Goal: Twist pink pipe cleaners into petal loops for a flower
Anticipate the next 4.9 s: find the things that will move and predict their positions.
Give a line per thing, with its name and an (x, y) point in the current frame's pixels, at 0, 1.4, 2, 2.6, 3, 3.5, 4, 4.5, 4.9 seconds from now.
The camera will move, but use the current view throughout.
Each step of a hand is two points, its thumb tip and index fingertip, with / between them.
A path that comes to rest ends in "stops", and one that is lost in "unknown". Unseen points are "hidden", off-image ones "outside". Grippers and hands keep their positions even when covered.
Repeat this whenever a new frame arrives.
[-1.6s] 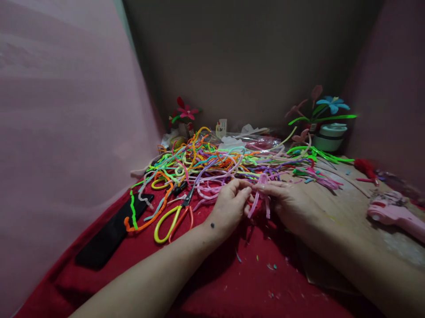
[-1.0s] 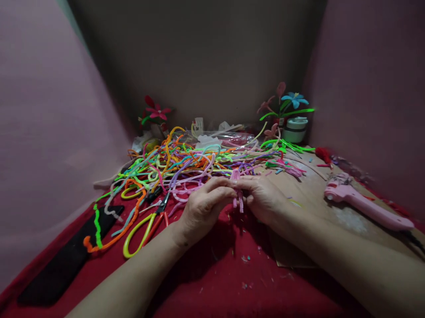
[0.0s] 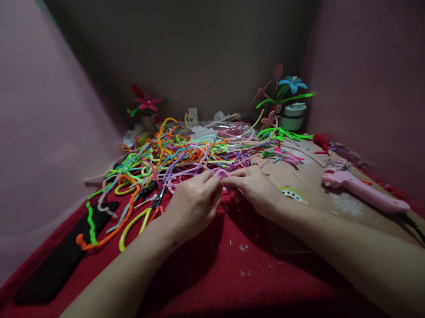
left hand: (220, 188)/(220, 194) (226, 189)/(218, 179) (230, 190)/(228, 186) (228, 185)/(228, 188) (225, 177)/(222, 172) (226, 194)/(219, 170) (231, 199)/(230, 176) (232, 203)/(234, 177) (229, 183)/(224, 181)
right hand: (224, 184)/(233, 193) (222, 192)/(229, 195) (222, 183)/(225, 187) (221, 176)/(224, 178) (219, 179)/(223, 184) (218, 187)/(223, 195) (218, 181)/(221, 184) (224, 178)/(224, 178) (222, 177)/(222, 179)

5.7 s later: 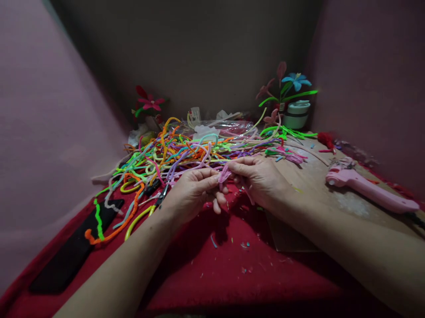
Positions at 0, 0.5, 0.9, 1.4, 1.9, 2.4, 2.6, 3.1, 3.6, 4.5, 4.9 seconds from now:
pink pipe cleaner petal: (224, 175) (220, 164) (220, 166) (221, 165) (222, 165) (222, 165) (221, 165) (221, 168) (223, 167) (224, 167) (227, 167)
left hand: (225, 179)/(226, 184) (215, 168)/(214, 172) (218, 175)/(217, 177) (217, 174)/(215, 178) (220, 177)/(217, 180) (222, 178)/(218, 182) (221, 179)/(219, 182) (217, 181)/(218, 188) (220, 182)/(220, 189) (225, 179)/(226, 178) (227, 177)/(228, 182)
right hand: (227, 164)/(231, 169) (217, 182)/(224, 190) (226, 164)/(229, 169) (223, 170)/(224, 172) (227, 165)/(232, 165) (225, 167)/(231, 168) (225, 167)/(229, 168) (221, 177)/(221, 181) (226, 173)/(226, 177) (220, 176)/(225, 184) (223, 173)/(227, 175)

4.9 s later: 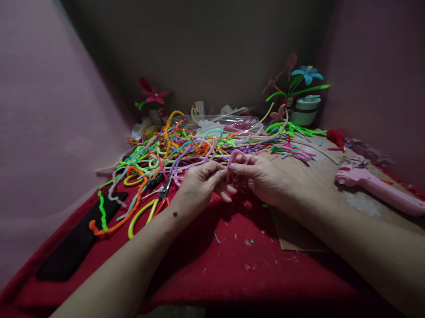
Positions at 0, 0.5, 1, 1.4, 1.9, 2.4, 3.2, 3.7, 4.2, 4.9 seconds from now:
pink pipe cleaner petal: (232, 162) (232, 165) (231, 167) (230, 168) (235, 174) (235, 174) (218, 163) (221, 166) (221, 178) (222, 181)
left hand: (232, 173)/(233, 178) (228, 175)/(224, 175) (220, 177)/(221, 181) (228, 177)/(229, 183) (239, 191)/(226, 199) (237, 187)/(224, 196) (234, 178)/(229, 178) (228, 179)/(226, 174) (225, 169)/(223, 170) (223, 178)/(222, 184)
right hand: (229, 168)/(233, 170) (228, 172)/(230, 172) (229, 177)/(230, 176) (228, 172)/(229, 173) (231, 162)/(239, 174) (235, 168)/(244, 171) (225, 170)/(220, 175) (223, 171)/(219, 175) (222, 179)/(225, 189) (221, 188)/(230, 198)

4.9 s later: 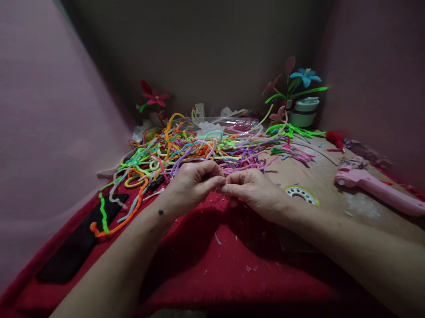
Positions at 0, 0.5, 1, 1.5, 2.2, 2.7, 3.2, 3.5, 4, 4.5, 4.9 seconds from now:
pink pipe cleaner petal: (222, 183) (223, 180) (226, 182) (219, 178) (222, 184) (221, 174) (222, 175) (221, 180) (220, 174) (222, 175) (223, 174)
left hand: (224, 179)/(223, 185) (225, 175)/(224, 180) (231, 181)/(225, 188) (226, 172)/(218, 179) (223, 189)/(221, 188) (228, 176)/(223, 183) (221, 166)/(222, 170) (221, 173)/(218, 179) (226, 170)/(222, 177) (225, 166)/(220, 176) (224, 164)/(221, 175)
right hand: (221, 189)/(230, 200) (224, 183)/(228, 197) (230, 187)/(228, 195) (220, 185)/(221, 196) (224, 196)/(224, 207) (227, 187)/(227, 196) (222, 185)/(228, 196) (219, 187)/(228, 198) (221, 186)/(230, 196) (218, 186)/(224, 196) (219, 183)/(223, 191)

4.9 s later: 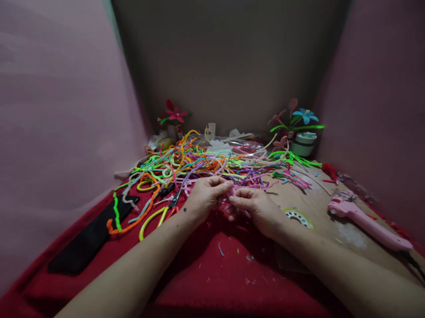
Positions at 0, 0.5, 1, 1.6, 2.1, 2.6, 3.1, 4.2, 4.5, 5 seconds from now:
pink pipe cleaner petal: (233, 190) (238, 185) (242, 184) (248, 175) (246, 179) (239, 182) (235, 191) stops
left hand: (236, 182)/(231, 191) (232, 195)/(231, 203) (234, 198)/(234, 200) (245, 188)/(244, 190) (248, 205)/(243, 210) (238, 187)/(237, 187) (238, 195)/(236, 197) (237, 183)/(236, 194) (238, 185)/(236, 194) (237, 190)/(234, 193)
right hand: (229, 198)/(232, 205) (233, 191)/(240, 200) (235, 189)/(241, 198) (240, 181)/(241, 180) (240, 184)/(242, 188) (235, 190)/(238, 195) (235, 202)/(238, 204) (237, 203)/(238, 209) (236, 200)/(238, 202) (234, 195)/(238, 201)

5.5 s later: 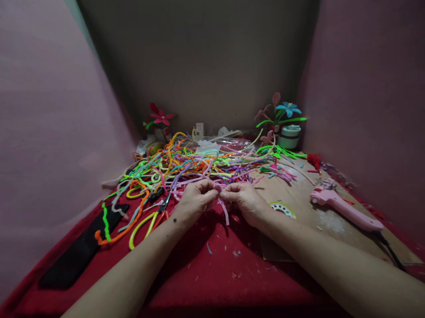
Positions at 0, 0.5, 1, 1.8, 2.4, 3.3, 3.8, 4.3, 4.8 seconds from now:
pink pipe cleaner petal: (218, 192) (220, 194) (219, 202) (218, 197) (228, 185) (226, 182) (223, 188) (228, 187) (222, 189)
left hand: (224, 191)/(221, 194) (224, 191)/(220, 196) (221, 192)/(221, 197) (216, 179)/(214, 190) (223, 189)/(219, 196) (227, 193)/(225, 202) (226, 194)/(222, 199) (228, 193)/(222, 202) (222, 193)/(223, 197)
right hand: (218, 195)/(226, 198) (218, 201)/(220, 205) (217, 209)/(227, 214) (213, 205)/(224, 211) (221, 188)/(229, 195) (223, 188)/(223, 190) (224, 186)/(223, 187) (222, 193)/(220, 184) (224, 190)/(216, 189)

